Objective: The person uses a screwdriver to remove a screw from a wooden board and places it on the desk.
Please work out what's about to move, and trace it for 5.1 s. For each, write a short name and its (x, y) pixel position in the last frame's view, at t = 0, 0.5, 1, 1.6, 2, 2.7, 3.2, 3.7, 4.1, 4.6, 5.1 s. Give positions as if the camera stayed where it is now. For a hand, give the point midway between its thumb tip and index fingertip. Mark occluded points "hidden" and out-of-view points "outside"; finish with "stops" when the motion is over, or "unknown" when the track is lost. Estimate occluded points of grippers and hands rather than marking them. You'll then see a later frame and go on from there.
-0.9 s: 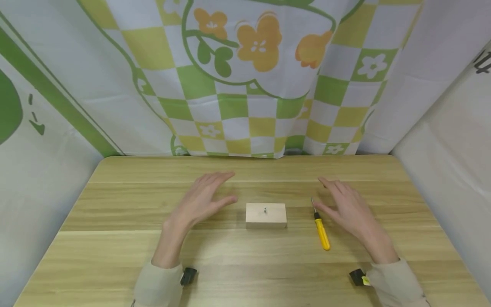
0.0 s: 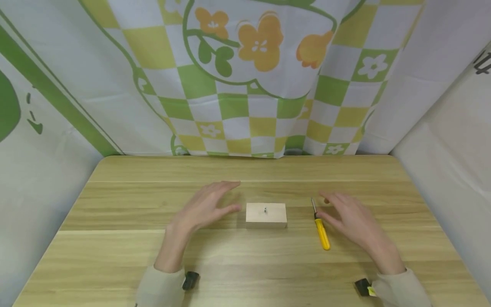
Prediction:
yellow-handled screwdriver: (321, 229) (321, 229) (321, 229) (321, 228) (323, 228) (322, 224) (327, 214) (329, 207) (324, 199) (306, 194) (291, 192)
left hand: (235, 194) (241, 202) (244, 209) stops
right hand: (310, 201) (311, 208) (308, 219) (309, 226) (308, 226) (311, 221) (321, 215) (322, 207) (314, 198) (297, 192) (281, 190)

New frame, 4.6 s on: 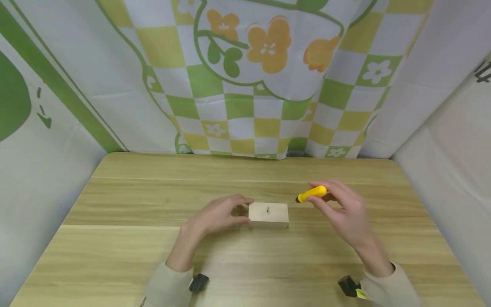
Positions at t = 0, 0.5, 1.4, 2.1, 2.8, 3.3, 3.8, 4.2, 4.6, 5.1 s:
yellow-handled screwdriver: (310, 194) (296, 192) (276, 194) (274, 192) (274, 192) (271, 190) (272, 187) (273, 187) (273, 187) (273, 194)
left hand: (246, 209) (246, 209) (245, 209) (245, 209) (242, 210) (245, 212) (249, 212) stops
right hand: (301, 192) (285, 190) (266, 191) (263, 188) (263, 191) (258, 190) (262, 182) (261, 182) (262, 183) (263, 191)

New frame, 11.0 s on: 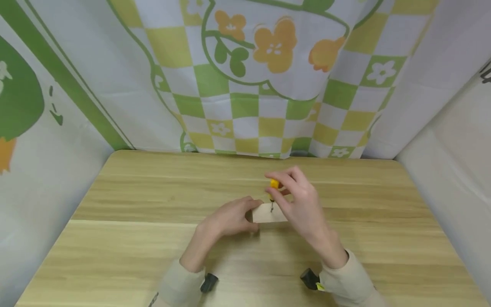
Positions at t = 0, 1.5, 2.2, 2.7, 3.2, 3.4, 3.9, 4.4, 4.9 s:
right hand: (259, 183) (265, 182) (275, 180) (275, 180) (270, 185) (269, 184) (267, 183) (268, 184) (265, 181)

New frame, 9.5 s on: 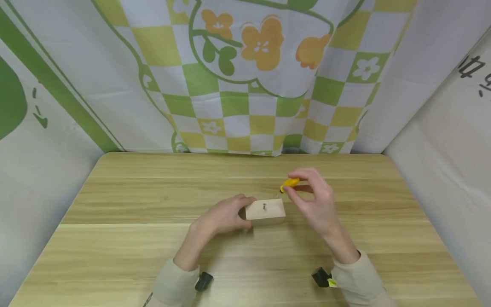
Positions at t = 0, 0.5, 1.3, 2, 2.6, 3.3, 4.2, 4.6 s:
yellow-handled screwdriver: (288, 185) (298, 189) (307, 197) (309, 206) (308, 214) (309, 214) (307, 214) hidden
right hand: (279, 183) (289, 188) (300, 199) (301, 208) (303, 217) (303, 218) (283, 207) (272, 206)

